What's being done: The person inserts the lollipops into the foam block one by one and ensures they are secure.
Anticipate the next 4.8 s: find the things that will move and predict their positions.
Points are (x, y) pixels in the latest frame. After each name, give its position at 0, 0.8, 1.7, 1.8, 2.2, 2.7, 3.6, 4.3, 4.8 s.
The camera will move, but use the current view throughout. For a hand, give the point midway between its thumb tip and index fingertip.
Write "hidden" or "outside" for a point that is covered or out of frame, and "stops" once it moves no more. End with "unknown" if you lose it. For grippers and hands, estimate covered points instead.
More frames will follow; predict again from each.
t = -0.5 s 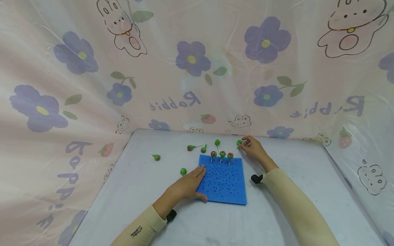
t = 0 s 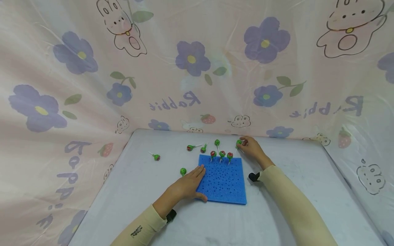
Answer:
green and red lollipop: (241, 143) (241, 144) (245, 144) (246, 144) (248, 143) (248, 144) (246, 150) (242, 154) (239, 156)
right hand: (241, 142) (242, 144) (247, 143) (247, 143) (248, 143) (249, 142) (248, 150) (243, 154) (241, 156)

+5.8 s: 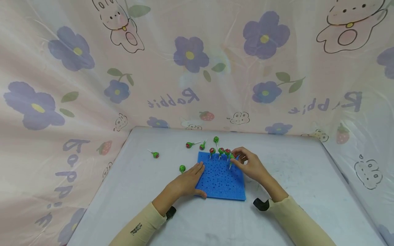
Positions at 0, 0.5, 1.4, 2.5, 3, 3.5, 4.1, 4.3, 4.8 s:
right hand: (233, 158) (232, 159) (231, 159) (229, 160) (229, 160) (229, 164) stops

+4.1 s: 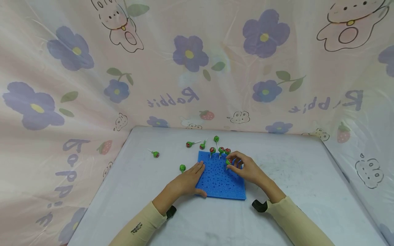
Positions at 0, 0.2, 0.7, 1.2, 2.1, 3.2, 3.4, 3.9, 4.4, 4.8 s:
right hand: (229, 164) (229, 164) (229, 164) (231, 164) (237, 167) (237, 176) (237, 176) unknown

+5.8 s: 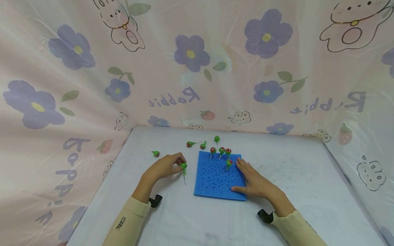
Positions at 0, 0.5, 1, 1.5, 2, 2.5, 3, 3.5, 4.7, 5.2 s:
green and red lollipop: (183, 166) (192, 162) (201, 160) (210, 158) (214, 158) (217, 158) (219, 159) stops
left hand: (185, 168) (193, 164) (203, 162) (212, 159) (218, 159) (220, 160) (222, 162) (224, 163) (222, 160) (207, 152)

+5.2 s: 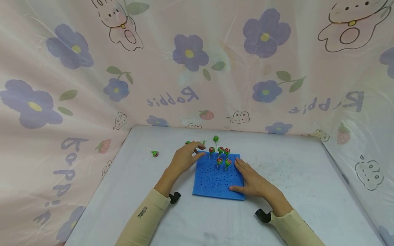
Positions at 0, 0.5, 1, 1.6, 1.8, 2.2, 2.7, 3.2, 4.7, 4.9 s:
green and red lollipop: (155, 154) (155, 154) (155, 154) (155, 154) (155, 154) (155, 153) (154, 153) (155, 154) (182, 149) (186, 149)
left hand: (206, 152) (186, 150) (171, 152) (162, 153) (159, 153) (157, 155) (157, 156) (159, 157) (184, 151) (189, 151)

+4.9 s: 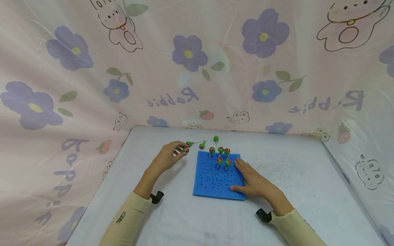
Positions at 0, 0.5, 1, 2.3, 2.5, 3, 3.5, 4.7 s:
green and red lollipop: (186, 150) (197, 152) (204, 156) (209, 158) stops
left hand: (189, 151) (199, 154) (207, 158) (211, 161) (211, 161) (211, 162) (211, 161) (189, 146)

